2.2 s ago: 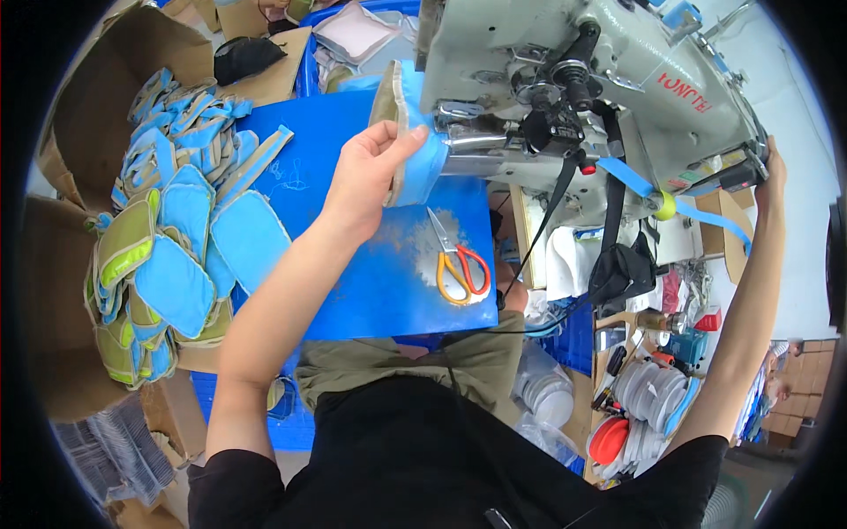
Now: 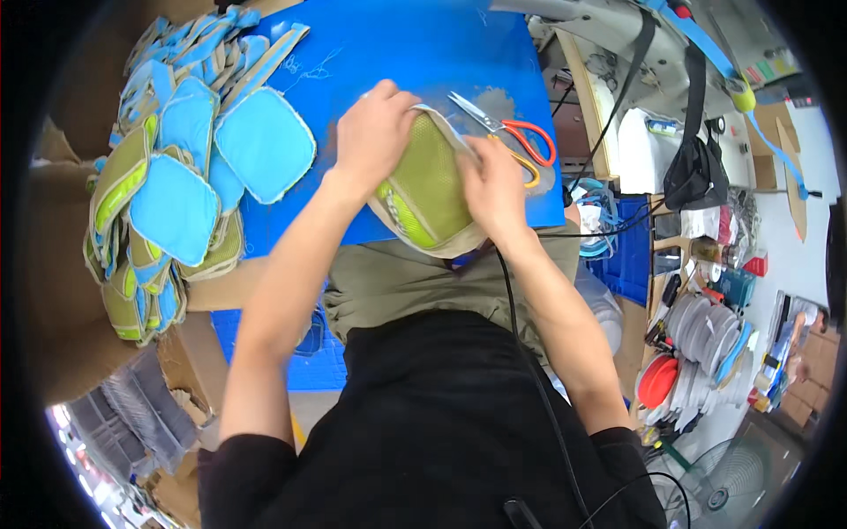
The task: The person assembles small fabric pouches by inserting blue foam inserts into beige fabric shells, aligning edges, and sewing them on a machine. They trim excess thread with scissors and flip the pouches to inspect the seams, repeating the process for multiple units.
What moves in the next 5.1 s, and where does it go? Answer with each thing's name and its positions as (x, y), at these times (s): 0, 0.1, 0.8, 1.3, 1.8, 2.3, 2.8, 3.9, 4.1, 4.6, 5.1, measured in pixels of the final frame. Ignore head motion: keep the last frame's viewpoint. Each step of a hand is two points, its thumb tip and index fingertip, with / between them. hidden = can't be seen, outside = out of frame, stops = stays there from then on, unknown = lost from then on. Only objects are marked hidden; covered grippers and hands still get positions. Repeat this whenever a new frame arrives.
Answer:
olive and beige pouch with blue lining: (426, 183) (437, 181) (487, 255) (489, 253) (491, 256) (494, 257) (498, 259) (510, 255) (502, 253) (497, 245) (504, 264)
left hand: (410, 116)/(418, 100) (402, 121)/(409, 105) (425, 259)/(460, 253) (479, 261)/(487, 251) (460, 232)/(477, 247) (500, 249)/(494, 261) (497, 249)/(487, 243) (458, 230)/(494, 230) (445, 216)/(479, 232) (499, 207)/(493, 231) (437, 240)/(451, 228)
right hand: (457, 165)/(465, 147) (468, 151)/(471, 144) (516, 189)/(539, 228) (504, 193)/(529, 225) (538, 183)/(552, 223) (514, 209)/(525, 237) (520, 199)/(522, 240) (571, 183)/(569, 215) (570, 193)/(568, 225) (503, 215)/(517, 228) (589, 178)/(563, 200)

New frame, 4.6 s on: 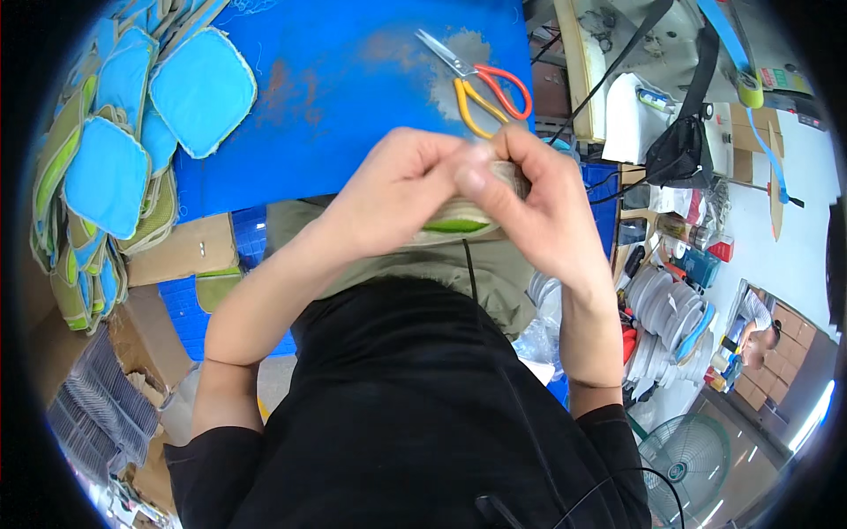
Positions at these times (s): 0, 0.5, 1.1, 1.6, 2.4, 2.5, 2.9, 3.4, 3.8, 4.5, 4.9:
olive and beige pouch with blue lining: (466, 205) (467, 228) (496, 213) (486, 205) (412, 183) (398, 184) (392, 174) (368, 145) (419, 132) outside outside
left hand: (472, 159)/(462, 187) (393, 195)/(410, 181) (413, 174)/(461, 165) (378, 178)/(436, 159) (294, 127)/(336, 113) (288, 128)/(330, 113) (301, 142)/(314, 123) (290, 92)/(301, 72) (323, 109)/(331, 88) outside (269, 8)/(265, 2)
right hand: (476, 169)/(491, 186) (576, 138)/(544, 159) (560, 126)/(554, 155) (554, 117)/(546, 149) (555, 130)/(511, 119) (549, 134)/(511, 123) (501, 168)/(514, 164) (468, 145)/(476, 142) (505, 125)/(522, 133) (508, 146)/(515, 148) (484, 136)/(493, 136)

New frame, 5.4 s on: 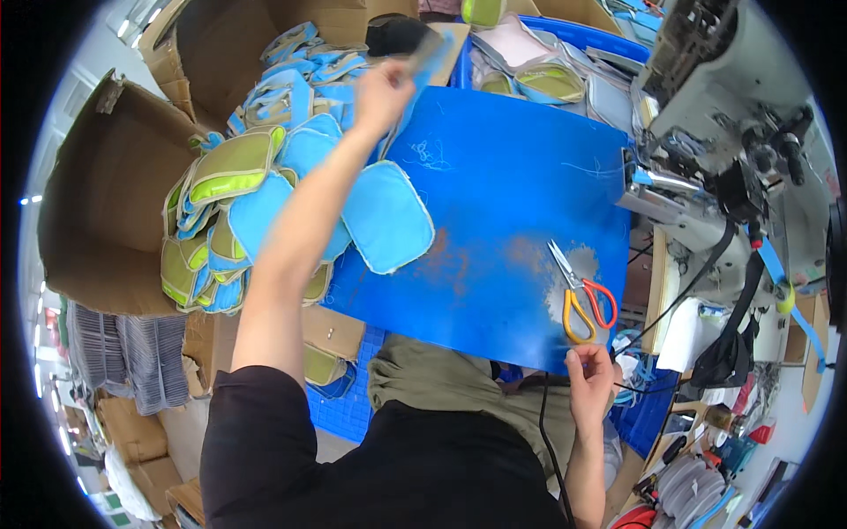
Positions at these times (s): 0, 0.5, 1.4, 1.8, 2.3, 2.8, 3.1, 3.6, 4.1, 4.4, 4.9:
blue and beige zippered fabric loop: (414, 82) (521, 329) (547, 333) (524, 306) (499, 311) (484, 295) (505, 313) (496, 327) (496, 327) (486, 329) (487, 363)
left hand: (410, 87)/(410, 78) (507, 337)/(514, 328) (530, 360)/(545, 339) (494, 303)/(511, 297) (453, 204)/(455, 189) (428, 201)/(438, 196) (477, 310)/(503, 310) (463, 282)/(484, 270) (456, 294)/(479, 279) (444, 316)/(452, 302) (473, 372)/(481, 356)
right hand: (570, 355)/(576, 354) (510, 350)/(519, 325) (555, 354)/(563, 329) (542, 333)/(540, 327) (543, 395)/(549, 364) (520, 385)/(527, 379) (496, 363)/(505, 351) (500, 367)/(516, 341) (506, 358)/(513, 358) (503, 370)/(513, 370) (505, 382)/(513, 377)

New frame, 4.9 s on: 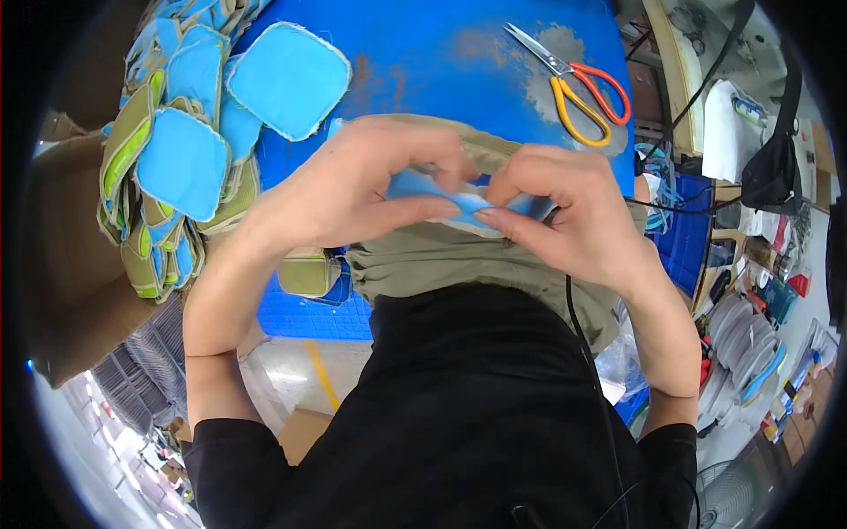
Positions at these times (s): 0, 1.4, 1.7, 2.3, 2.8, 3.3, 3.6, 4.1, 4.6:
blue and beige zippered fabric loop: (457, 192) (456, 199) (461, 196) (457, 197) (452, 196) (479, 212) (431, 284) (449, 293) (451, 213)
olive and lime fabric panel with blue backing: (288, 81) (288, 81) (288, 81) (288, 81) (298, 63) (300, 37) (359, 76) (417, 127) (453, 116)
left hand: (442, 214)/(444, 185) (439, 192)/(424, 176) (442, 194)/(424, 178) (407, 171)/(404, 153) (264, 90)/(270, 68) (252, 35)/(262, 27) (329, 115)/(326, 102) (438, 115)/(471, 65) (433, 150)/(436, 122)
right hand: (497, 217)/(507, 205) (484, 205)/(484, 207) (489, 206)/(495, 209) (520, 219)/(521, 208) (537, 270)/(513, 261) (546, 293)/(524, 284) (507, 345)/(483, 341) (501, 355)/(483, 354) (497, 215)/(490, 198)

